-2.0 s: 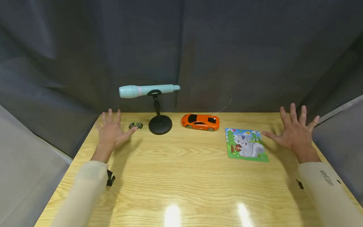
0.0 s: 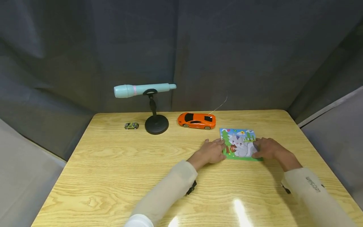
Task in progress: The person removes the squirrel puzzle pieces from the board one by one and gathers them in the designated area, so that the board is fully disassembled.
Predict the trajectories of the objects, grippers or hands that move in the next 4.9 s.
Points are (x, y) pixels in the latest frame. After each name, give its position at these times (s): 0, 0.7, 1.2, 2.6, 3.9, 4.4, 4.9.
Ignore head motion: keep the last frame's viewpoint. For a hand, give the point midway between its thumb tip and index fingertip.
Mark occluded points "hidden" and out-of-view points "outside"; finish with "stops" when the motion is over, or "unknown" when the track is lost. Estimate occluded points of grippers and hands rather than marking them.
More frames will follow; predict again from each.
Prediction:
squirrel puzzle board: (240, 144) (225, 151) (204, 151) (185, 155) stops
puzzle piece with small trees and sun: (248, 136) (234, 142) (213, 143) (195, 145) stops
puzzle piece with blue sky and squirrel ear: (238, 135) (223, 141) (203, 141) (185, 144) stops
puzzle piece with treetop and pink butterfly: (227, 136) (213, 142) (193, 142) (174, 143) stops
puzzle piece with squirrel tail and grass: (251, 146) (236, 152) (215, 153) (195, 156) stops
puzzle piece with squirrel face: (240, 144) (224, 150) (203, 151) (185, 155) hidden hidden hidden
left hand: (231, 150) (214, 158) (194, 158) (190, 156) (195, 158) unknown
right hand: (256, 149) (243, 160) (222, 158) (205, 151) (200, 146) stops

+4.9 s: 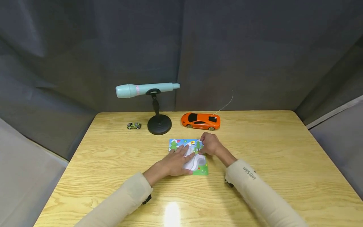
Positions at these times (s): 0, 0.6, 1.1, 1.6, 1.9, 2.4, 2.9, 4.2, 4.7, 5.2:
puzzle piece with small trees and sun: (198, 146) (198, 144) (211, 143) (236, 141) (245, 143) (249, 143) stops
right hand: (205, 146) (205, 140) (219, 137) (242, 135) (251, 138) (254, 140) (248, 138) (197, 142) stops

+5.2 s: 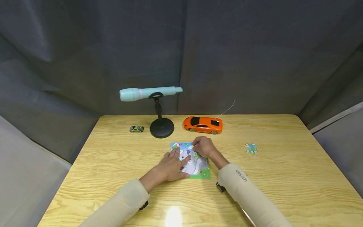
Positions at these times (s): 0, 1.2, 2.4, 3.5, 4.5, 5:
puzzle piece with blue sky and squirrel ear: (189, 148) (209, 144) (236, 147) stops
right hand: (198, 146) (218, 140) (244, 143) (214, 139) (189, 148) (188, 146)

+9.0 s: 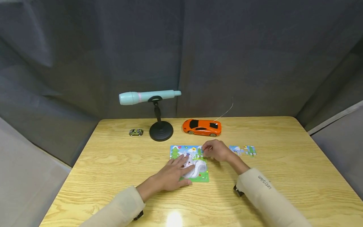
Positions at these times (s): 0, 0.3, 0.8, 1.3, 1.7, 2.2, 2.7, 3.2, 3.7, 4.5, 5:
puzzle piece with squirrel tail and grass: (200, 164) (200, 164) (199, 163) (199, 162) (199, 161) (198, 161) (215, 157) (235, 158) (248, 162) (255, 164) (255, 164)
right hand: (207, 151) (204, 156) (203, 160) (204, 159) (205, 156) (205, 156) (222, 151) (241, 152) (253, 155) (262, 158) (252, 155)

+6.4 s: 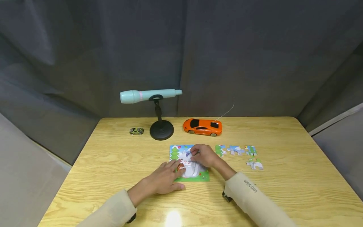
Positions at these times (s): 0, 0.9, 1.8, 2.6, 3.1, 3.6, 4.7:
puzzle piece with squirrel face: (188, 162) (188, 162) (188, 161) (188, 161) (194, 158) (214, 157) (239, 164)
right hand: (196, 154) (193, 155) (193, 154) (195, 153) (201, 150) (220, 148) (243, 154)

